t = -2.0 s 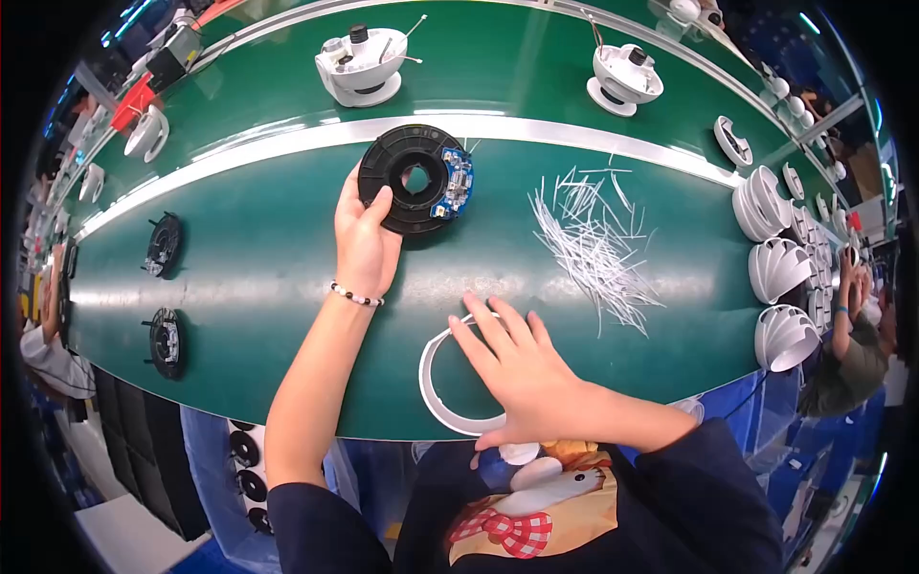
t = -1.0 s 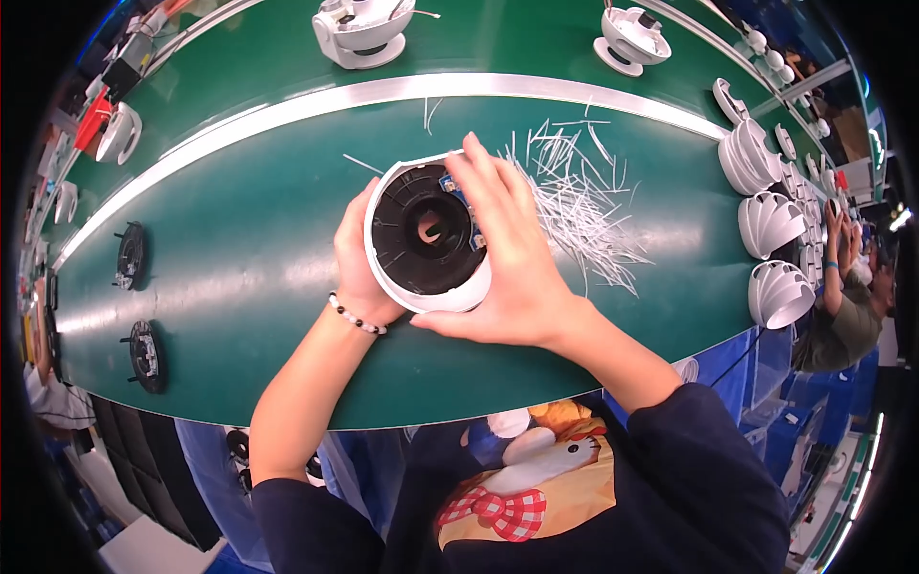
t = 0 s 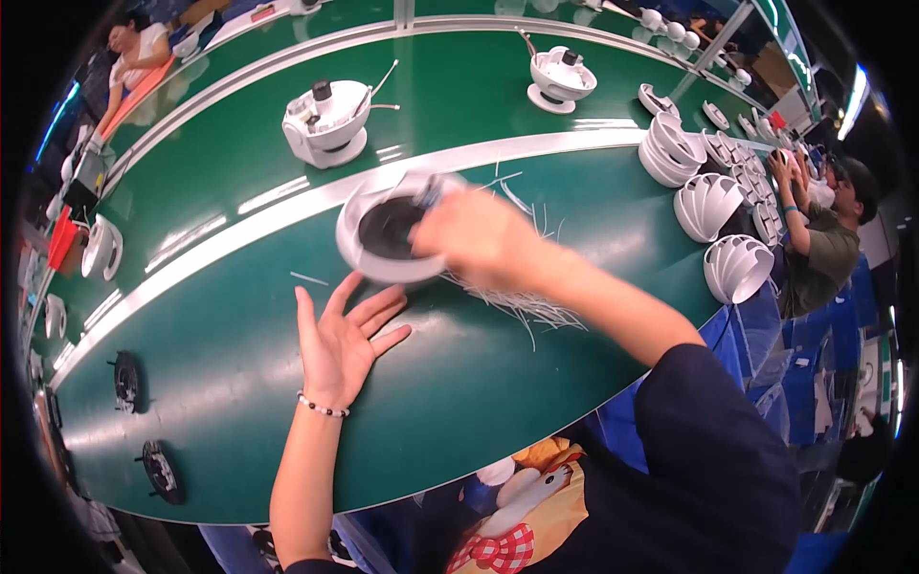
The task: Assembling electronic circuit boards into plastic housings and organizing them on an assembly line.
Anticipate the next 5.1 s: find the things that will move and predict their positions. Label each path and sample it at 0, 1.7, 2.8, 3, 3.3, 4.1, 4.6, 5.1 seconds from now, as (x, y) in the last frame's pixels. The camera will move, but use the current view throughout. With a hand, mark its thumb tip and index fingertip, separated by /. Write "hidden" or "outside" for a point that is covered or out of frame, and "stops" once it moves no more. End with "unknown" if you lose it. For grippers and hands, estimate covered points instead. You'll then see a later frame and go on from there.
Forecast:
black disc with circuit board: (401, 227) (570, 102) stops
white plastic housing ring: (402, 225) (570, 103) stops
black disc with circuit board: (162, 471) (163, 452) (362, 312) (436, 303) (428, 319) (420, 328) (414, 332) (408, 317)
white plastic housing ring: hidden (753, 265) (472, 304) (438, 296) (432, 318) (421, 332) (410, 332) (405, 317)
left hand: (297, 283)/(367, 272) (167, 430)/(164, 433) (321, 311)/(305, 285) (370, 285)/(401, 262) (352, 281)/(415, 265) (350, 303)/(404, 274) (317, 315)/(401, 276) (358, 314)/(399, 273)
right hand: (449, 250)/(428, 244) (786, 240)/(791, 223) (471, 373)/(498, 232) (427, 352)/(471, 213) (444, 382)/(439, 241) (450, 383)/(418, 265) (432, 389)/(409, 257) (401, 378)/(448, 239)

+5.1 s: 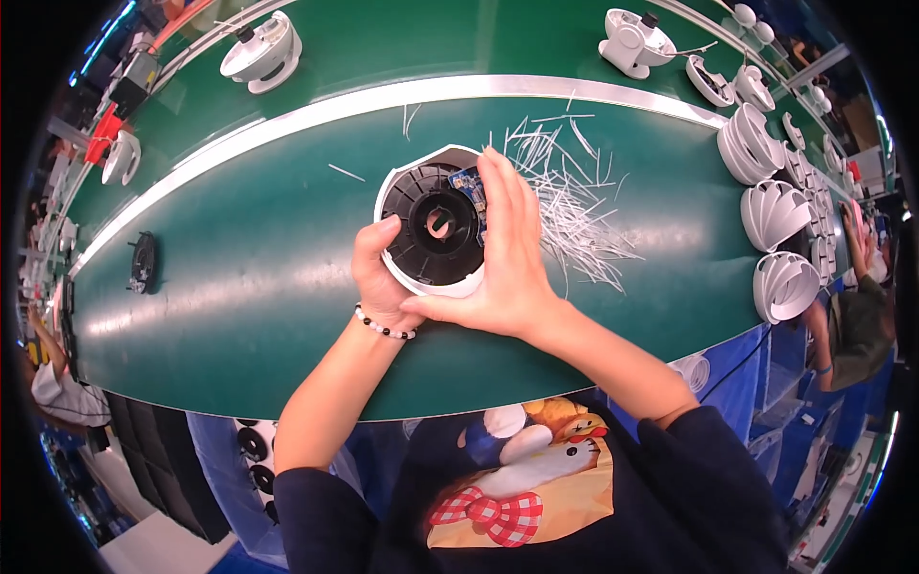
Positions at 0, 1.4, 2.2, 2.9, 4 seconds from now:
black disc with circuit board: (438, 224) (620, 48) stops
white plastic housing ring: (435, 222) (620, 50) stops
black disc with circuit board: (144, 263) (185, 266) (272, 186) (337, 191) (400, 227)
white plastic housing ring: hidden (793, 272) (815, 282) (445, 297) (438, 221)
left hand: (386, 214)/(440, 182) (158, 249)/(150, 245) (245, 206)/(245, 178) (352, 211)/(339, 178) (340, 260)/(426, 212)
right hand: (417, 294)/(500, 156) (789, 282)/(818, 263) (848, 291)/(853, 284) (451, 308)/(456, 189) (421, 298)/(493, 144)

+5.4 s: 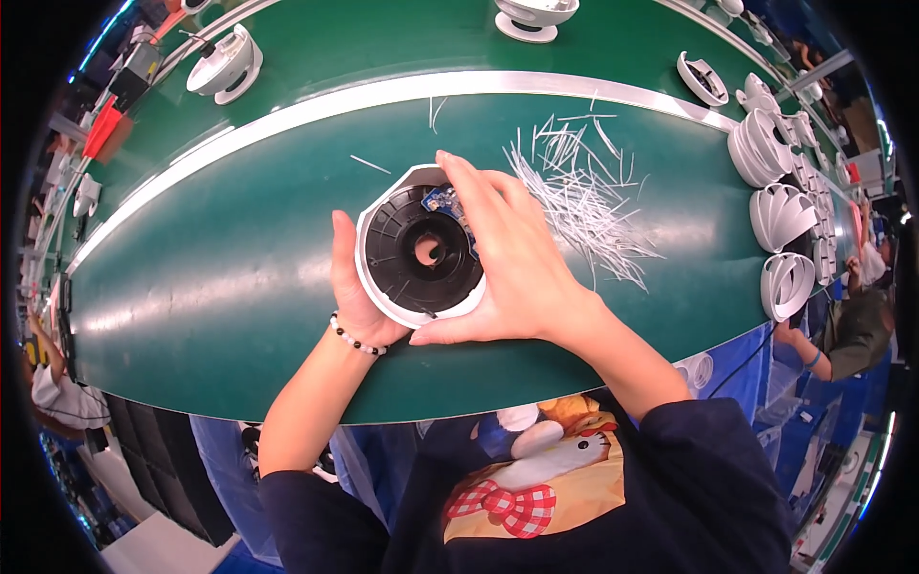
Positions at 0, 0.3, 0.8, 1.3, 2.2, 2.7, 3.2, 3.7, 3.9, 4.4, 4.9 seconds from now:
black disc with circuit board: (425, 250) (406, 248) (377, 244) (379, 227) (519, 44) stops
white plastic housing ring: (424, 247) (404, 242) (371, 244) (376, 221) (541, 40) stops
black disc with circuit board: hidden hidden hidden hidden (236, 514) (301, 439) (312, 429) (166, 419) (181, 287) (191, 268) (188, 272)
black disc with circuit board: hidden hidden hidden hidden (315, 469) (315, 469) (315, 469) (229, 469) (222, 364) (242, 357) (242, 357)
left hand: (324, 207)/(428, 189) (330, 214)/(392, 187) (307, 210)/(371, 181) (322, 185)/(385, 180) (208, 345)/(205, 298) (296, 439)/(284, 455) (315, 432)/(316, 448) (173, 428)/(173, 427) (174, 286)/(172, 287) (202, 278)/(190, 283) (279, 412)/(289, 435)
right hand: (433, 324)/(453, 158) (418, 307)/(431, 155) (405, 319)/(382, 162) (432, 258)/(384, 238) (414, 239)/(347, 195) (360, 411)/(298, 379) (361, 408)/(298, 381) (346, 417)/(290, 383) (350, 420)/(292, 397) (357, 414)/(301, 392) (310, 405)/(294, 403)

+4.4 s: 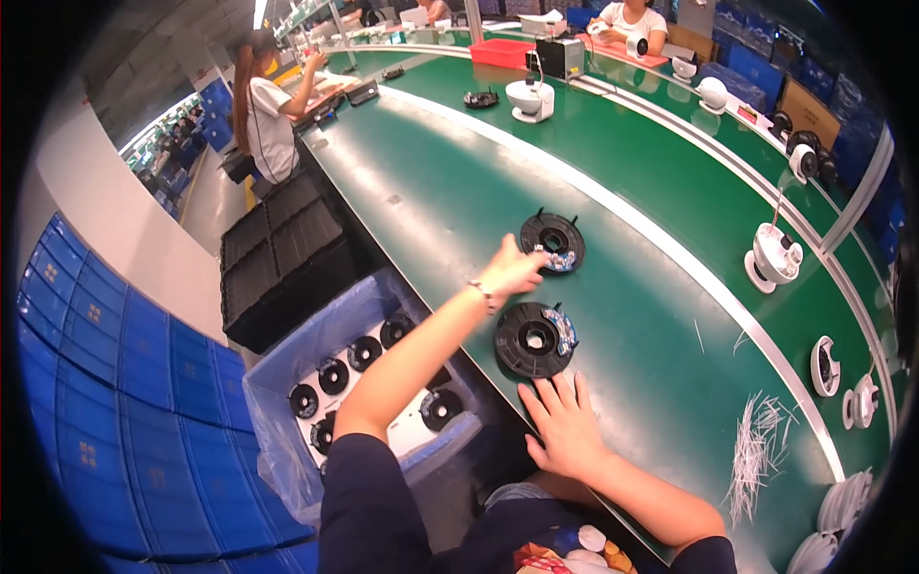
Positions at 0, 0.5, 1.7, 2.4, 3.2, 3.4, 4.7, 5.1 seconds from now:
black disc with circuit board: (441, 410) (441, 410) (405, 315) (481, 260) (499, 264) stops
black disc with circuit board: (429, 360) (429, 360) (376, 248) (464, 214) (479, 220) stops
black disc with circuit board: (365, 353) (365, 353) hidden hidden (364, 350) (367, 348) (631, 342) (631, 342)
black disc with circuit board: (398, 331) (398, 331) (398, 331) (398, 331) (398, 331) (398, 331) (630, 281) (613, 246)
left hand: (545, 254)/(515, 239) (405, 358)/(382, 374) (347, 274)/(353, 284) (403, 200)/(411, 206) (357, 356)/(370, 365) (372, 348)/(379, 344) (625, 301)/(623, 304) (587, 243)/(581, 251)
right hand: (532, 438)/(528, 388) (529, 402)/(529, 390) (531, 401)/(527, 380) (484, 405)/(489, 393) (534, 421)/(523, 385) (533, 420)/(523, 384) (505, 451)/(501, 435) (510, 448)/(510, 435)

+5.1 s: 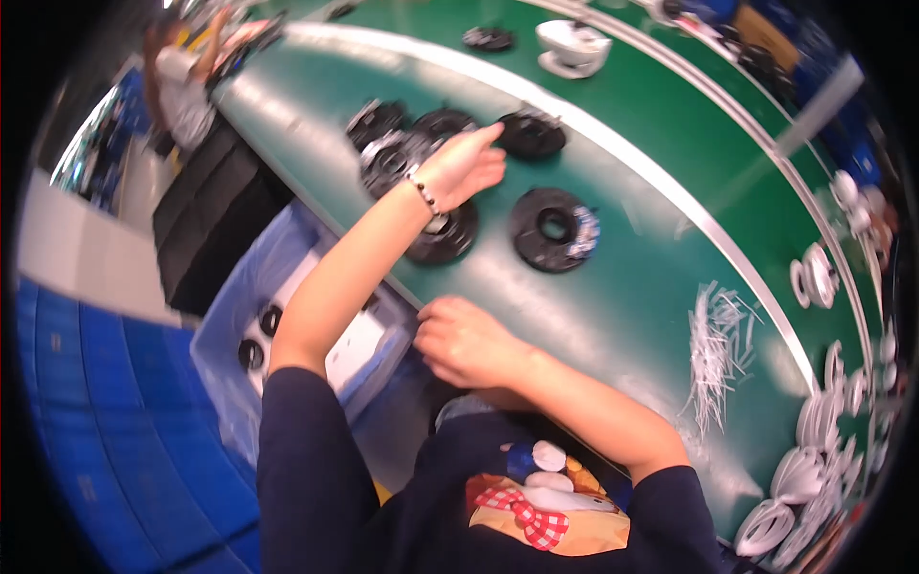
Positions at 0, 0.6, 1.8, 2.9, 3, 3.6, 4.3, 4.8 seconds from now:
black disc with circuit board: hidden (283, 376) (278, 420) (435, 91) (436, 91) (461, 83) stops
black disc with circuit board: (298, 349) (298, 349) (272, 366) (450, 77) (454, 77) (438, 57) stops
black disc with circuit board: (290, 408) (290, 408) (290, 408) (290, 408) (290, 408) (290, 408) (290, 408) (310, 407)
left hand: (492, 125)/(492, 138) (288, 377)/(277, 395) (274, 363)/(285, 368) (434, 73)/(436, 80) (433, 76)/(435, 83) (354, 103)/(351, 105) (288, 382)/(274, 388) (313, 377)/(310, 387)
right hand: (436, 360)/(432, 345) (447, 344)/(432, 330) (432, 359)/(422, 343) (435, 357)/(437, 345) (435, 358)/(438, 347) (446, 355)/(437, 342) (452, 339)/(433, 330) (451, 337)/(434, 329)

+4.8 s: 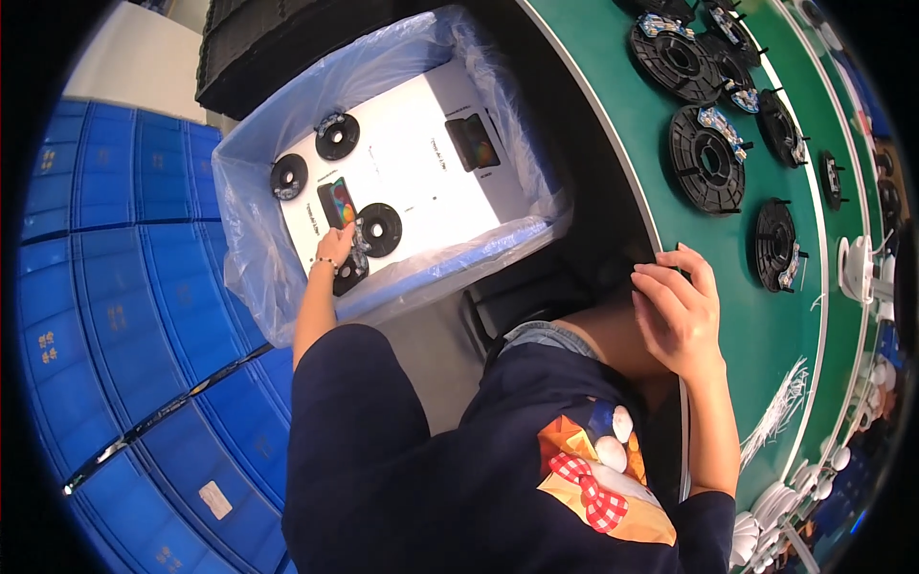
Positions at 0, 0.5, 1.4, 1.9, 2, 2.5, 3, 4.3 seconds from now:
black disc with circuit board: (346, 267) (354, 261) (795, 213) (767, 169) stops
black disc with circuit board: (378, 230) (397, 209) (818, 215) (802, 194) (819, 212) stops
black disc with circuit board: (289, 177) (289, 177) (289, 177) (289, 177) (289, 177) (289, 177) (289, 177) (323, 173)
black disc with circuit board: (830, 179) (830, 179) (830, 179) (830, 179) (830, 179) (830, 179) (847, 292) (786, 340)
left hand: (354, 227)/(343, 236) (379, 204)/(359, 205) (828, 199)/(808, 173) (808, 172)/(796, 117) (812, 220)/(815, 168) (793, 208)/(797, 174) (308, 176)/(308, 181) (331, 177)/(339, 169)
right hand: (646, 291)/(644, 278) (634, 305)/(642, 280) (610, 298)/(620, 289) (598, 292)/(605, 280) (602, 292)/(610, 282) (849, 286)/(860, 284) (839, 299)/(846, 293) (691, 405)/(735, 375)

